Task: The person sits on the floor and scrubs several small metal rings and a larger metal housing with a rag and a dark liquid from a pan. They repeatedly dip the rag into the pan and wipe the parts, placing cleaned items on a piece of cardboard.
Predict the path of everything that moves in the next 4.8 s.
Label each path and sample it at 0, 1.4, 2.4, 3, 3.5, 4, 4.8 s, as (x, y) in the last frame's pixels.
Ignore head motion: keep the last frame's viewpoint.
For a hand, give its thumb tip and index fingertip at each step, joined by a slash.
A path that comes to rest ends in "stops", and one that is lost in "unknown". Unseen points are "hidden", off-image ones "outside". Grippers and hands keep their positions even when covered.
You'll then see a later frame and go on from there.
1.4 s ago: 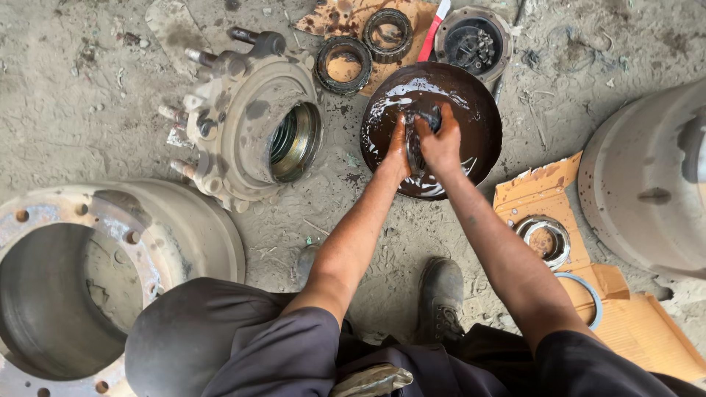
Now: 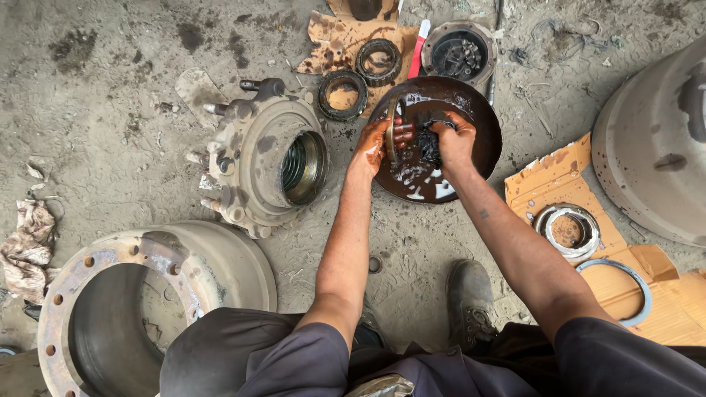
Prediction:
large metal ring: (393, 135) (414, 126) (417, 123) (408, 139) (416, 125) (419, 136) (410, 127)
dark oily rag: (430, 141) (424, 116) (436, 112) (417, 129) (436, 115) (429, 124) (439, 127)
left hand: (389, 119)/(399, 122) (413, 119)/(411, 125) (407, 110)/(406, 128) (404, 117)/(399, 132) (399, 116)/(405, 132) (416, 113)/(412, 133) (380, 113)/(392, 124)
right hand: (433, 127)/(431, 117) (421, 131)/(422, 98) (432, 120)/(433, 90) (411, 135)/(410, 105) (421, 118)/(425, 109) (429, 134)/(431, 107) (426, 128)/(429, 118)

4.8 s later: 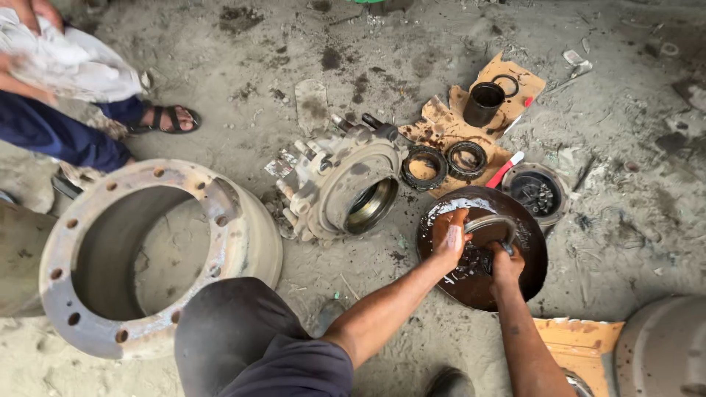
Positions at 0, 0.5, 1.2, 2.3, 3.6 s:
large metal ring: (487, 234) (475, 253) (480, 241) (480, 243) (464, 247)
dark oily rag: (504, 249) (496, 252) (463, 272) (500, 263) (492, 259)
left hand: (468, 208)/(471, 222) (479, 208)/(479, 234) (448, 212)/(462, 223) (452, 209)/(467, 224) (466, 202)/(469, 223)
right hand: (494, 243)/(498, 237) (497, 255)/(506, 239) (481, 261)/(480, 260) (495, 258)/(501, 255) (486, 256)/(494, 254)

